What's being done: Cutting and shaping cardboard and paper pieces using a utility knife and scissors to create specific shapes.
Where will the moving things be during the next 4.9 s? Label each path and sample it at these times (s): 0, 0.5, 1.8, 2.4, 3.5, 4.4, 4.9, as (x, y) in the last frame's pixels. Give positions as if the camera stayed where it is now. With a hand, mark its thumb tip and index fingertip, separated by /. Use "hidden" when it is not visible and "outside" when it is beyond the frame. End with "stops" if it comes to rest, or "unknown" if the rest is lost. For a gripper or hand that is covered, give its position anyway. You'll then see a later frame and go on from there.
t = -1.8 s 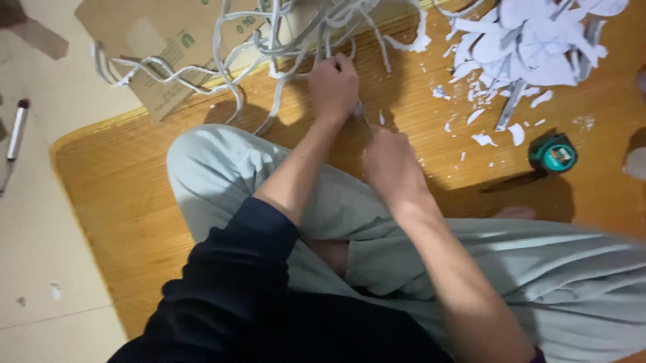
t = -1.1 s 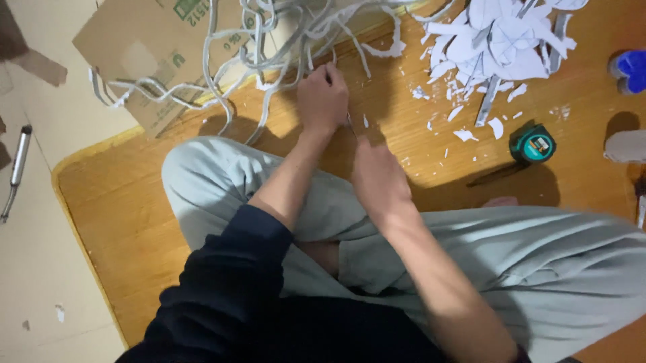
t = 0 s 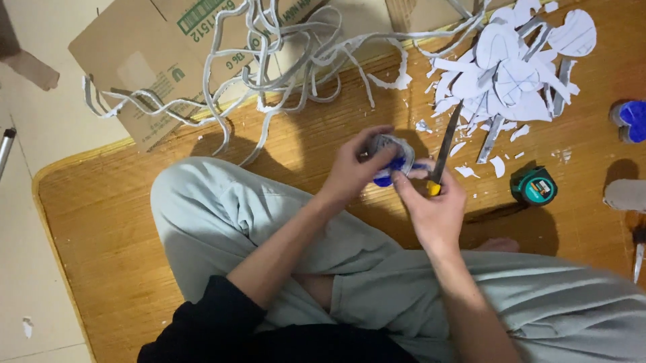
blue and gray heart-shaped cardboard piece: (390, 159) (397, 152) (366, 115) (366, 116) (388, 148) (384, 142) (382, 144)
yellow-handled utility knife: (435, 183) (442, 175) (413, 193) (419, 185) (425, 200) (420, 205) (420, 206)
left hand: (399, 153)/(392, 126) (389, 151)/(385, 121) (373, 128)/(349, 89) (376, 128)/(351, 89) (390, 155)/(389, 117) (387, 159)/(385, 114) (383, 161)/(383, 117)
right hand: (394, 179)/(405, 174) (410, 164)/(414, 161) (413, 193)/(406, 186) (426, 190)/(411, 192) (427, 208)/(421, 176) (429, 227)/(420, 185) (430, 231)/(415, 186)

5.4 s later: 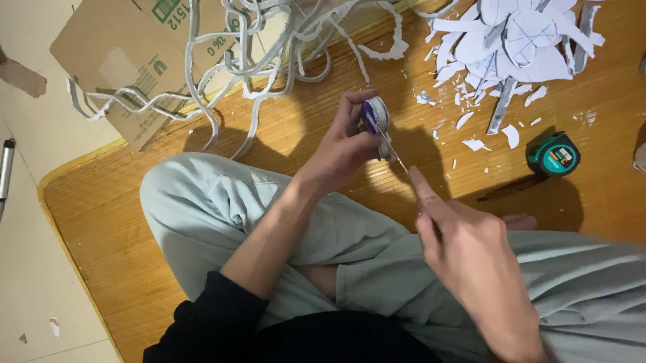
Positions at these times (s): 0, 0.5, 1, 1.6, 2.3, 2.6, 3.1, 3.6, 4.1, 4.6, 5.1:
blue and gray heart-shaped cardboard piece: (378, 125) (379, 122) (379, 126) (376, 130) (376, 133) (376, 136) (379, 137) (377, 135) (383, 139) (381, 136) (366, 124)
yellow-handled utility knife: (418, 192) (425, 191) (422, 194) (413, 196) (410, 195) (410, 196) (419, 203) (407, 199) (418, 205) (410, 207) (417, 199)
left hand: (379, 142)/(376, 92) (381, 143)/(376, 89) (380, 148)/(377, 97) (397, 146)/(372, 102) (394, 149)/(370, 105) (399, 155)/(372, 111) (406, 167)/(382, 110) (394, 160)/(374, 109) (394, 164)/(385, 115) (391, 161)/(382, 111) (336, 92)/(364, 79)
right hand: (430, 219)/(414, 169) (439, 218)/(423, 173) (435, 223)/(419, 173) (422, 216)/(408, 173) (420, 217)/(408, 174) (420, 210)/(404, 181) (415, 199)/(407, 218) (411, 201)/(397, 179) (414, 200)/(399, 183) (410, 201)/(393, 195) (408, 186)/(392, 165)

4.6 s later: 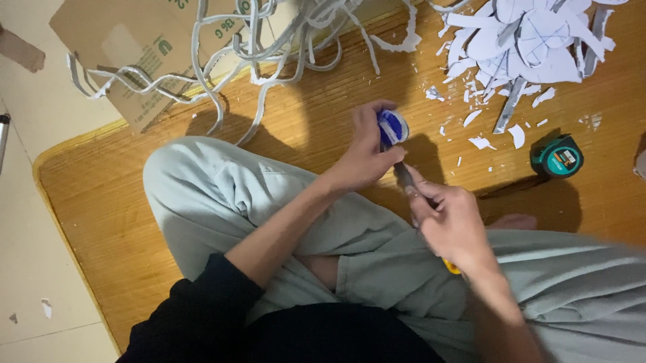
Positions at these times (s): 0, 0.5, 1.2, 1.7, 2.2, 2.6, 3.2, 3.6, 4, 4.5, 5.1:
blue and gray heart-shaped cardboard piece: (392, 130) (378, 116) (359, 122) (361, 123) (365, 116) (366, 118) (360, 116) (363, 116) (359, 117) (363, 116) (377, 122)
yellow-handled utility knife: (418, 203) (426, 194) (399, 198) (390, 196) (393, 191) (390, 194) (391, 193) (390, 194) (393, 196) (400, 194) (406, 200)
left hand: (400, 156)/(394, 105) (350, 83)/(378, 71) (327, 82)/(361, 103) (329, 88)/(362, 103) (340, 94)/(355, 89) (352, 94)/(367, 96) (341, 91)/(359, 91) (342, 93)/(353, 87) (340, 93)/(353, 88) (352, 94)/(358, 83) (359, 88)/(400, 103)
right hand: (418, 196)/(401, 190) (418, 181)/(402, 160) (390, 177)/(387, 165) (379, 179)/(379, 163) (392, 170)/(380, 160) (383, 175)/(376, 161) (388, 173)/(379, 161) (387, 178)/(381, 164) (396, 180)/(378, 174) (400, 174)/(384, 161) (394, 176)/(385, 162)

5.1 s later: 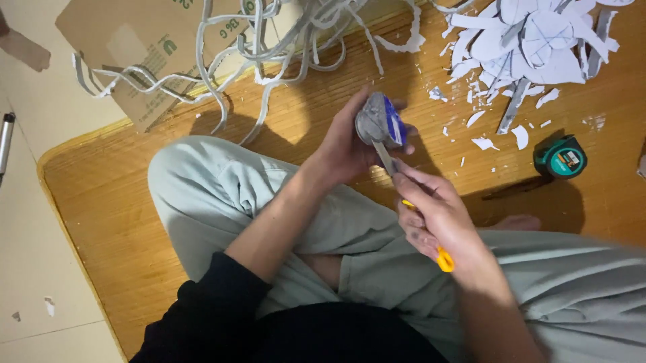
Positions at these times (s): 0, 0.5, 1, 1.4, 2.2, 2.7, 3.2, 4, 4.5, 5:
blue and gray heart-shaped cardboard piece: (380, 121) (391, 118) (382, 132) (379, 135) (381, 136) (380, 140) (381, 137) (365, 125) (365, 124) (374, 128)
yellow-handled utility knife: (408, 200) (420, 174) (440, 173) (434, 177) (431, 176) (428, 182) (423, 181) (411, 172) (408, 184) (411, 170)
left hand: (362, 86)/(402, 102) (401, 106)/(404, 82) (368, 92)/(387, 114) (365, 102)/(383, 116) (372, 105)/(383, 118) (369, 109)/(376, 124) (373, 105)/(378, 118) (359, 91)/(369, 108) (361, 90)/(371, 105) (360, 90)/(377, 106)
right hand: (397, 176)/(387, 161) (405, 153)/(391, 167) (380, 155)/(408, 149) (377, 159)/(408, 167) (377, 160)/(411, 169) (383, 158)/(405, 167) (383, 161)/(403, 173) (404, 161)/(402, 187) (399, 158)/(405, 183) (377, 156)/(399, 159)

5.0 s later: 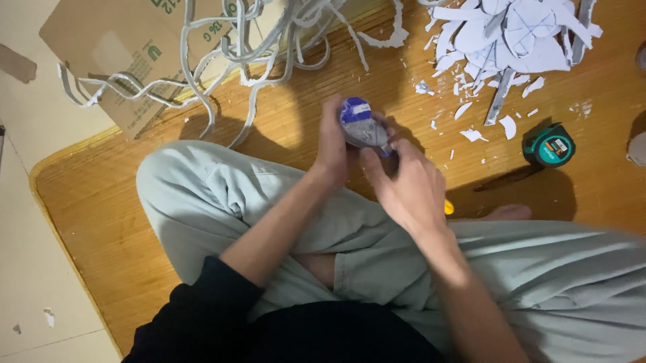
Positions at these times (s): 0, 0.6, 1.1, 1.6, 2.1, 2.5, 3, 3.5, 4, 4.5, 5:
blue and gray heart-shaped cardboard piece: (362, 124) (366, 128) (360, 123) (359, 123) (365, 121) (374, 132) (370, 136) (369, 137) (348, 110) (355, 123) (355, 119)
yellow-handled utility knife: (401, 164) (405, 170) (400, 168) (393, 168) (390, 166) (416, 173) (410, 178) (403, 182) (389, 168) (382, 169) (381, 168)
left hand: (347, 87)/(365, 102) (346, 105)/(374, 113) (339, 99)/(367, 113) (342, 95)/(372, 114) (350, 96)/(369, 97) (343, 88)/(395, 119) (344, 96)/(383, 121) (337, 101)/(377, 128) (321, 77)/(342, 96) (336, 89)/(348, 101) (342, 80)/(344, 96)
right hand: (366, 152)/(390, 154) (369, 154)/(387, 163) (367, 156)/(384, 161) (382, 158)/(387, 171) (366, 153)/(379, 166) (356, 153)/(401, 162) (363, 163)/(397, 155) (367, 159)/(389, 173) (379, 159)/(387, 172) (375, 162)/(375, 177) (382, 156)/(373, 180)

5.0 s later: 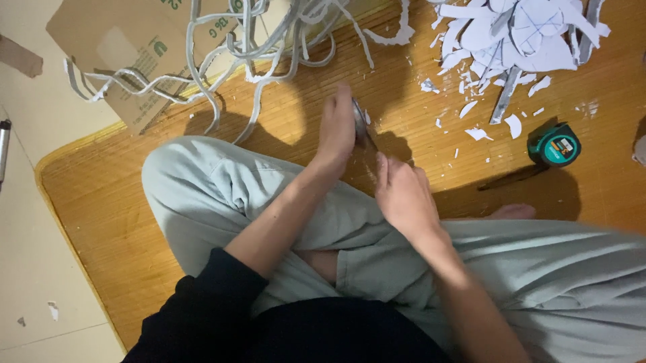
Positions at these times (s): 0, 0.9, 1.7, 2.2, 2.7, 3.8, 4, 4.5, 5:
blue and gray heart-shaped cardboard piece: (359, 119) (345, 115) (372, 126) (375, 134) (373, 134) (368, 133) (374, 131) (373, 134) (367, 134)
yellow-handled utility knife: (386, 167) hidden (399, 169) (421, 172) (418, 173) (403, 179) (407, 192) (417, 191) (406, 185)
left hand: (347, 79)/(349, 96) (322, 77)/(342, 95) (354, 90)/(360, 109) (349, 89)/(399, 107) (344, 96)/(394, 109) (351, 89)/(370, 115) (366, 87)/(372, 111) (364, 98)/(376, 124) (360, 94)/(369, 115)
right hand: (387, 156)/(377, 180) (388, 155)/(400, 181) (391, 157)/(388, 183) (358, 159)/(403, 162) (359, 164)/(401, 155) (386, 173)/(391, 187) (389, 174)/(395, 198) (398, 165)/(398, 195) (390, 169)/(387, 197)

